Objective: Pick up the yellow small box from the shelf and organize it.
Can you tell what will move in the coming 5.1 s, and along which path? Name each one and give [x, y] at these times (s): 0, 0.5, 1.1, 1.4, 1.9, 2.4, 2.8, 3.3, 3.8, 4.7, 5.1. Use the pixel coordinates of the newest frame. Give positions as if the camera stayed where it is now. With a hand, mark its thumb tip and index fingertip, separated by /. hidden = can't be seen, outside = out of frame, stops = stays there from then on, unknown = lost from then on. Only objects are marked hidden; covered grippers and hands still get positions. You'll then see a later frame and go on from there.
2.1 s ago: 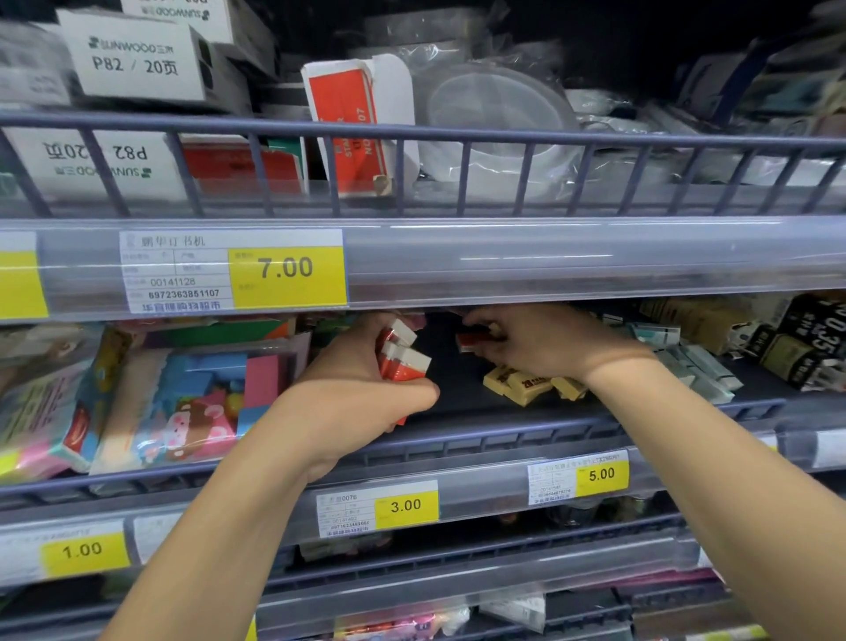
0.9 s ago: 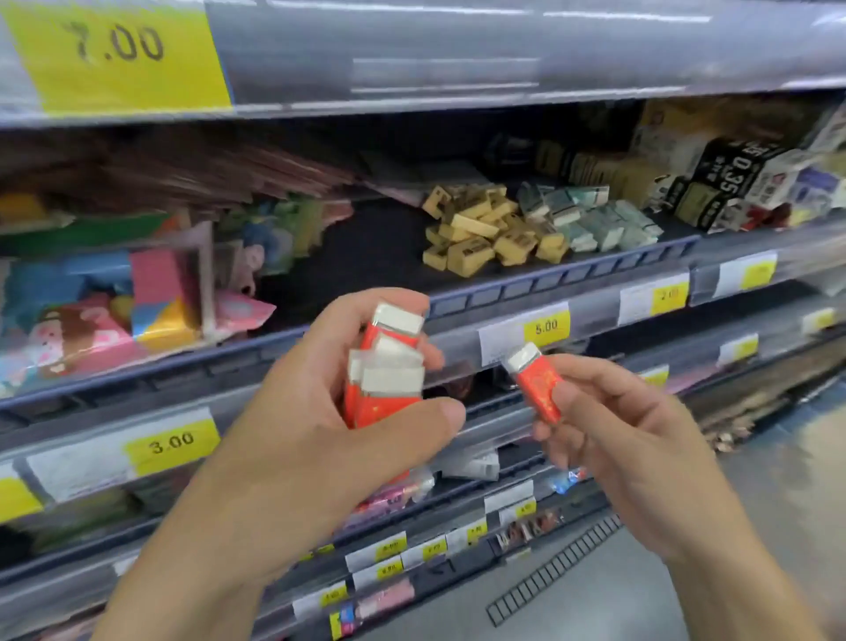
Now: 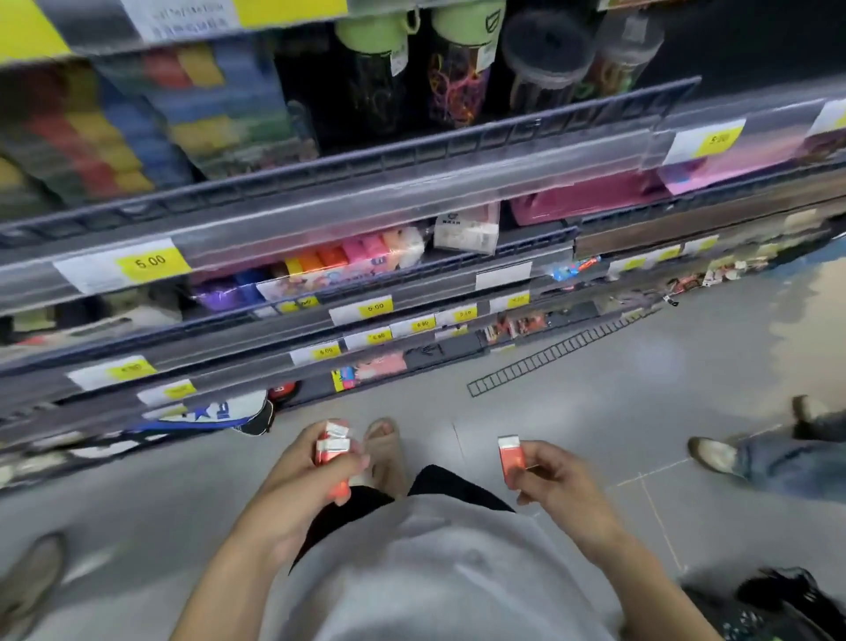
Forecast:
red and white eraser: [512, 459] [298, 529] outside outside outside hidden hidden hidden hidden hidden hidden
bunch of red and white erasers: [333, 453] outside outside outside outside hidden hidden hidden hidden hidden hidden
left hand: [369, 464]/[355, 429] outside outside outside outside unknown
right hand: [511, 477]/[503, 466] [311, 538]/[293, 536] outside outside outside unknown

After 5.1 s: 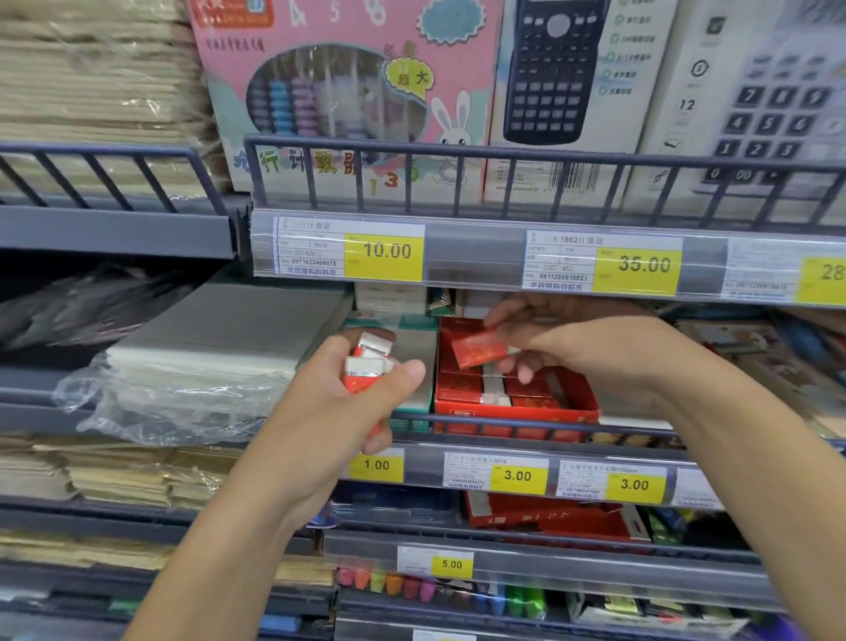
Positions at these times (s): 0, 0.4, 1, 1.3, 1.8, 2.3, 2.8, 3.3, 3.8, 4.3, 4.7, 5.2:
bunch of red and white erasers: [368, 367] [365, 366] [381, 366] [378, 367] [412, 375] [427, 406] [396, 393] [389, 376] [412, 381] hidden hidden hidden
red and white eraser: [484, 348] [468, 395] [458, 398] [466, 398] stops
red and white eraser: hidden hidden hidden hidden hidden [449, 380] [486, 357] [463, 340] stops
red and white eraser: hidden hidden hidden hidden hidden hidden hidden hidden hidden [460, 375] [471, 371] [531, 345]
left hand: [419, 367]/[395, 362] [418, 368]/[394, 364] [428, 368]/[409, 363] [426, 367]/[408, 362] [438, 409]/[441, 370] [463, 439]/[467, 393] [426, 409]/[446, 382] [417, 393]/[433, 363] [432, 363]/[428, 355] [452, 362]/[459, 379] [460, 362]/[469, 386] [426, 386]/[453, 368]
right hand: [495, 336]/[484, 334] [469, 383]/[472, 381] [464, 393]/[470, 385] [508, 377]/[525, 373] [503, 371]/[506, 360] [455, 382]/[439, 376] [497, 351]/[495, 343] [472, 340]/[466, 328] [473, 334]/[460, 317] [470, 370]/[460, 341] [479, 380]/[465, 330] [517, 349]/[512, 342]

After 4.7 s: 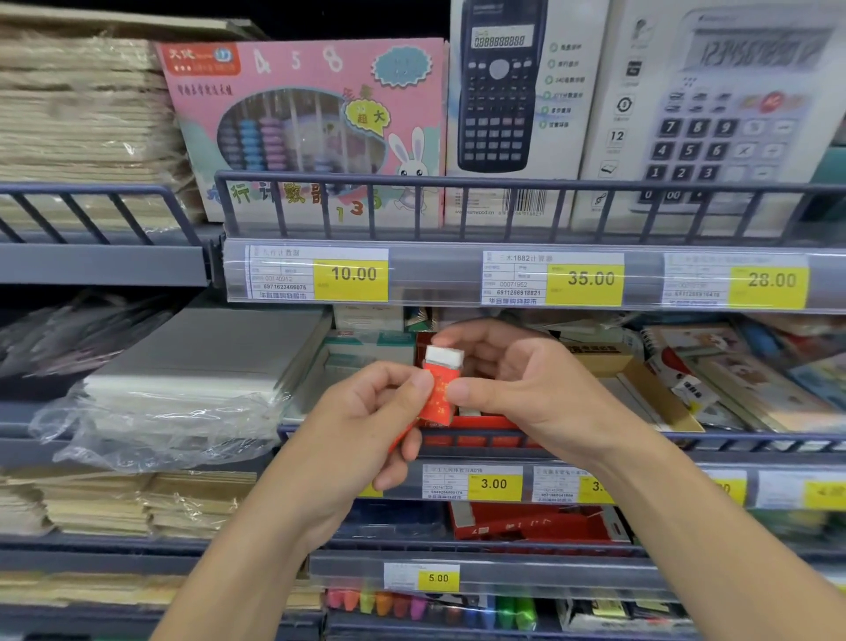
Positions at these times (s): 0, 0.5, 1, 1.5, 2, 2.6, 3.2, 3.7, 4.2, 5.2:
red and white eraser: [439, 385] [502, 357] [489, 356] hidden hidden hidden [463, 375] hidden hidden hidden
red and white eraser: hidden [388, 391] [384, 397] [411, 391] [468, 349] [439, 370] [414, 389] hidden hidden hidden
left hand: [428, 376]/[440, 399] [401, 400]/[424, 382] [409, 390]/[423, 372] [416, 390]/[413, 374] [424, 390]/[401, 387] [432, 400]/[412, 408] [349, 482]/[362, 456] outside outside outside
right hand: [448, 392]/[434, 345] [489, 361]/[484, 354] [485, 359]/[469, 350] [462, 401]/[429, 367] [475, 360]/[472, 340] [450, 375]/[440, 368] [451, 506]/[437, 477] outside outside outside

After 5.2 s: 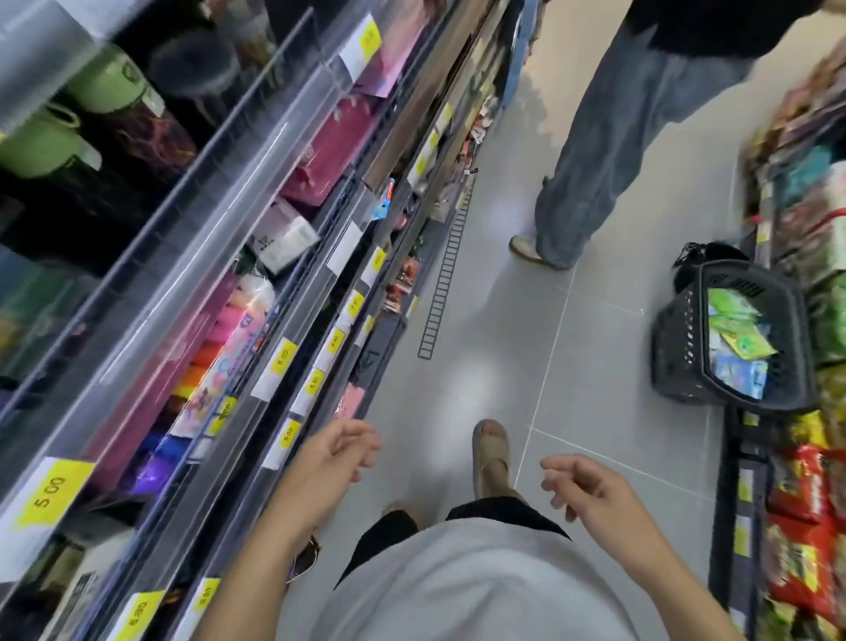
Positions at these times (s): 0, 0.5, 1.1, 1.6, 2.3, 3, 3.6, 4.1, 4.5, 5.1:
left hand: [368, 438]/[378, 429] [364, 327]/[374, 315] unknown
right hand: [550, 477]/[539, 471] [506, 264]/[498, 263] outside outside outside outside outside outside outside outside

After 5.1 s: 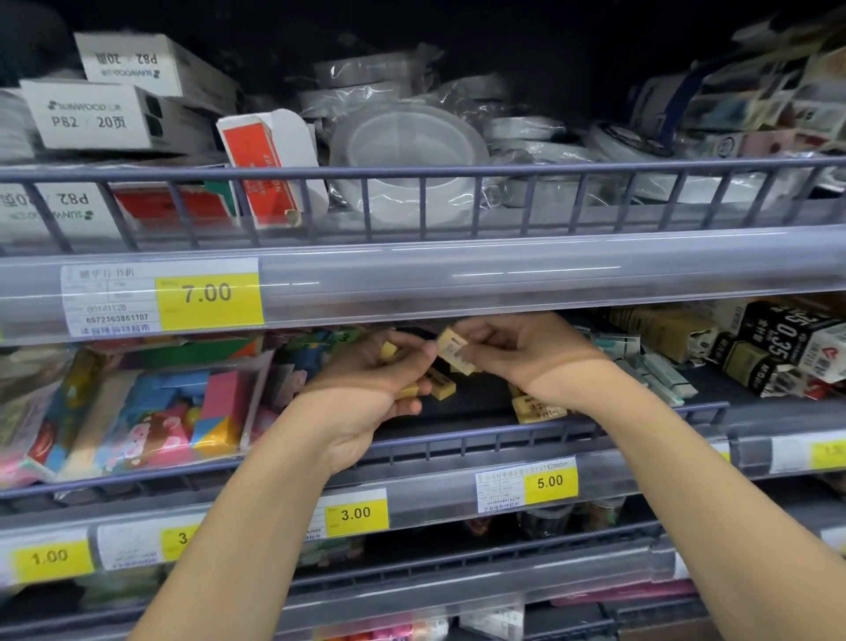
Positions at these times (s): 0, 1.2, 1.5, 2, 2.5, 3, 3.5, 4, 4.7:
bunch of small yellow boxes: [400, 369] [409, 365] [408, 365] [414, 365] [400, 350] [389, 341] [397, 342] [408, 350] [405, 350]
small yellow box: [538, 408] [539, 408] [537, 408] [440, 355] [415, 341] hidden hidden hidden hidden
small yellow box: [440, 385] [440, 385] [440, 385] [440, 385] [440, 385] [452, 333] hidden hidden hidden
small yellow box: hidden hidden hidden hidden hidden hidden hidden [531, 367] [516, 341]
left hand: [436, 346]/[432, 346] [443, 373]/[443, 353] [444, 373]/[442, 354] [445, 375]/[447, 341] [436, 360]/[422, 338] [437, 345]/[421, 333] [438, 358]/[437, 341] [447, 368]/[438, 339] [446, 367]/[426, 337]
right hand: [462, 352]/[451, 338] [516, 407]/[497, 389] [516, 410]/[505, 401] [443, 342]/[445, 339] [443, 373]/[437, 358] [455, 349]/[467, 357] [410, 386]/[425, 344] [513, 390]/[497, 359] [516, 355]/[508, 329]

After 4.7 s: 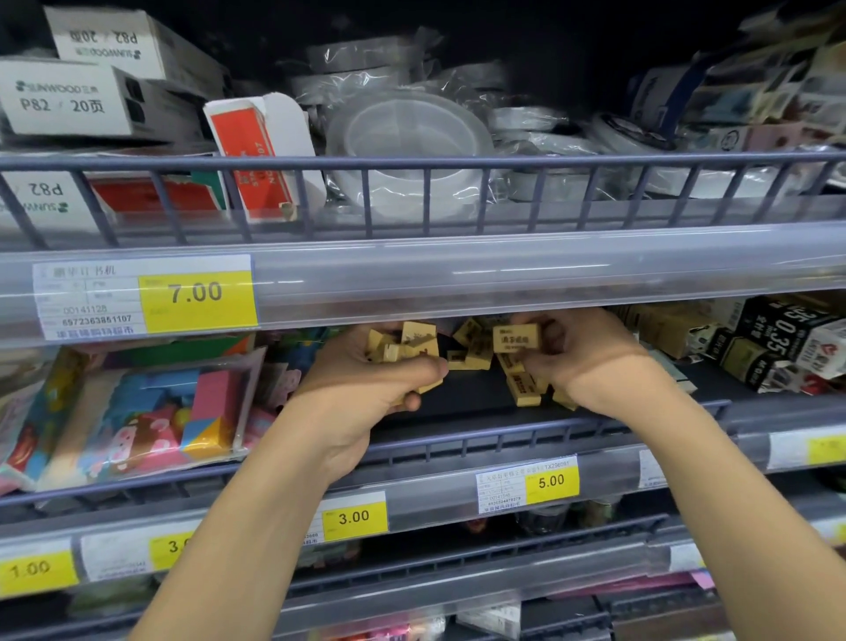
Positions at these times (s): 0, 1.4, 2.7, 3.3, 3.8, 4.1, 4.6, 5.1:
bunch of small yellow boxes: [406, 350] outside hidden hidden hidden outside outside outside
small yellow box: [516, 338] outside outside outside outside outside outside outside
left hand: [446, 366]/[425, 335] outside unknown
right hand: [516, 353]/[508, 326] outside outside outside outside outside outside outside

